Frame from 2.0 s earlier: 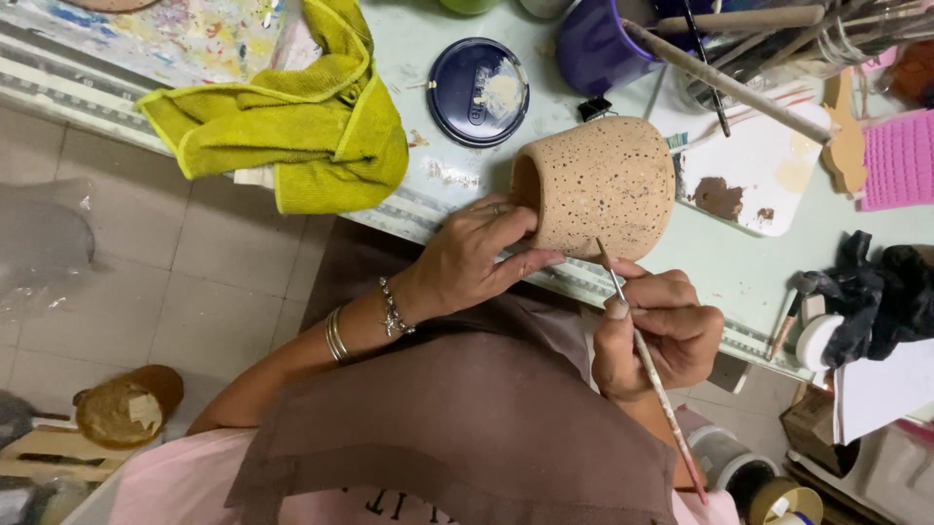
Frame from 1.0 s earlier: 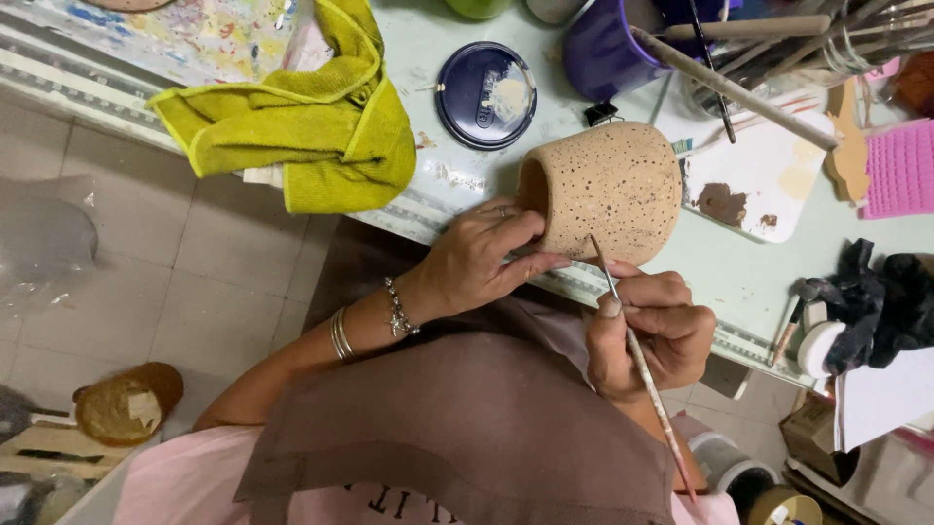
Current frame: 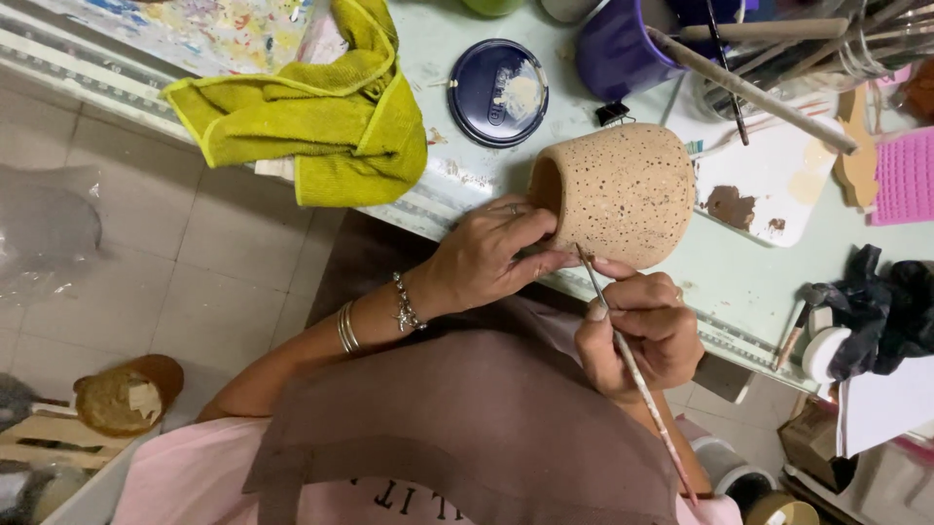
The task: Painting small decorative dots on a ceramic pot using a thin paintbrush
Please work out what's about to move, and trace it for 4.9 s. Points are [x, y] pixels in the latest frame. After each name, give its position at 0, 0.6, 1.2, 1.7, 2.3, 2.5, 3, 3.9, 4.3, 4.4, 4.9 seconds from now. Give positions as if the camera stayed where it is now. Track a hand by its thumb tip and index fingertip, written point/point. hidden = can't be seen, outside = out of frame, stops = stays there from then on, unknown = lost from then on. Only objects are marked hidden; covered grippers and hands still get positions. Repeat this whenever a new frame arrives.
right hand: [586, 298]/[616, 324] [595, 298]/[625, 326] [596, 291]/[621, 320] [595, 285]/[619, 316] [599, 292]/[623, 320] [598, 291]/[624, 320] [609, 307]/[634, 330] [608, 302]/[636, 329] [591, 298]/[620, 325] stops

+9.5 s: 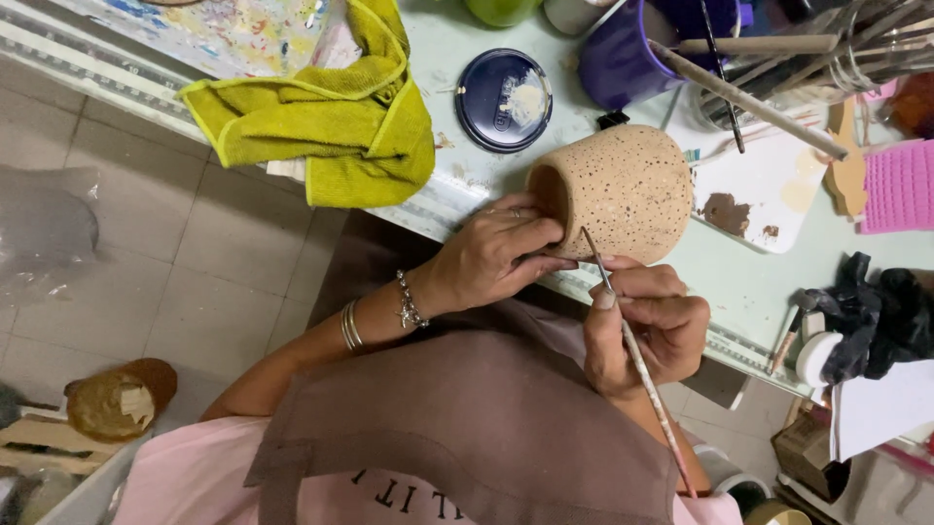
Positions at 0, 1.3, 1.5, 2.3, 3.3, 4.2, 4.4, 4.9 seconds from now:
right hand: [601, 287]/[626, 312] [608, 290]/[631, 318] [613, 297]/[638, 322] [628, 295]/[648, 321] stops

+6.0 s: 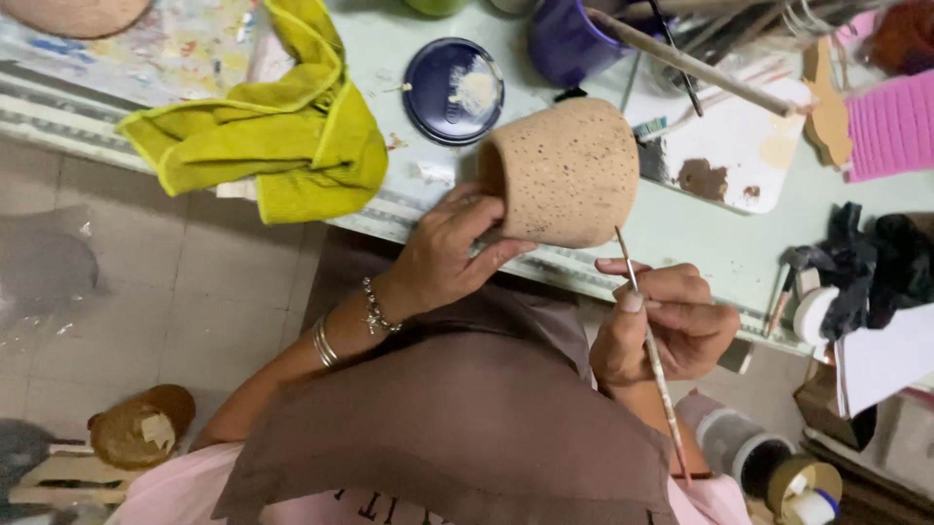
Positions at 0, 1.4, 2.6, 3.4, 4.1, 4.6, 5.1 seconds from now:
thin paintbrush with red-tipped handle: [654, 354] [758, 283] [657, 349] stops
right hand: [632, 298]/[654, 315] [733, 223]/[742, 235] [618, 282]/[644, 295] [623, 282]/[642, 296] stops

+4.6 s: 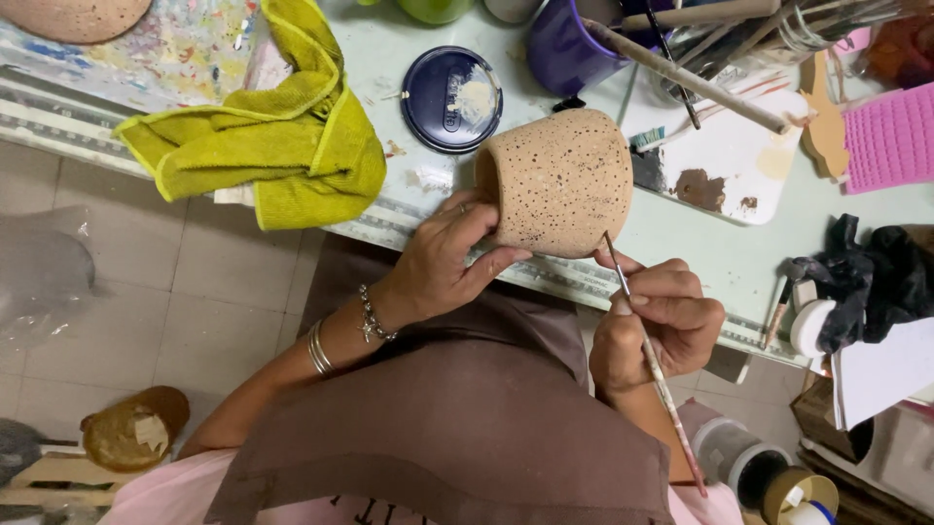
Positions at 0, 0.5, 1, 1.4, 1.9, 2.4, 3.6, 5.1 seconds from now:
thin paintbrush with red-tipped handle: [655, 363] [649, 364] [648, 361] [648, 361] [634, 361] [646, 374] [742, 305] [691, 360]
right hand: [621, 297]/[640, 312] [618, 300]/[640, 310] [614, 292]/[634, 306] [614, 294]/[635, 308] [596, 297]/[618, 310] [605, 298]/[628, 311] [725, 245]/[736, 255] [637, 298]/[654, 299]

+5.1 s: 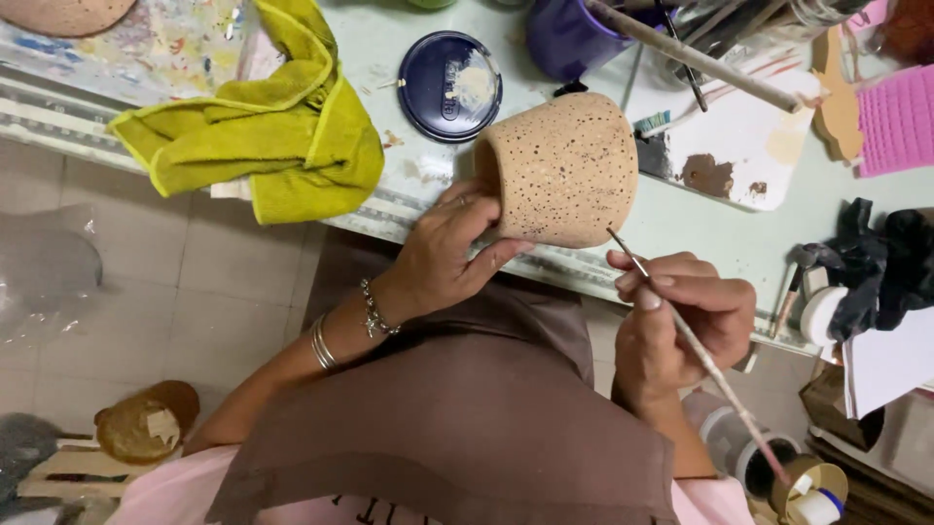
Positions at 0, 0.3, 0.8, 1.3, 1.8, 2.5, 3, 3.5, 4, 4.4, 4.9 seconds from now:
thin paintbrush with red-tipped handle: [698, 351] [659, 364] [671, 365] [790, 295] [759, 272] [763, 281] [721, 371] [663, 356] stops
right hand: [642, 289]/[660, 289] [604, 278]/[634, 292] [615, 276]/[639, 295] [769, 232]/[765, 234] [728, 225]/[734, 222] [732, 235]/[733, 233] [684, 319]/[714, 323] [600, 277]/[631, 286] [599, 272]/[623, 284] [600, 272]/[623, 282] [609, 277]/[631, 282]

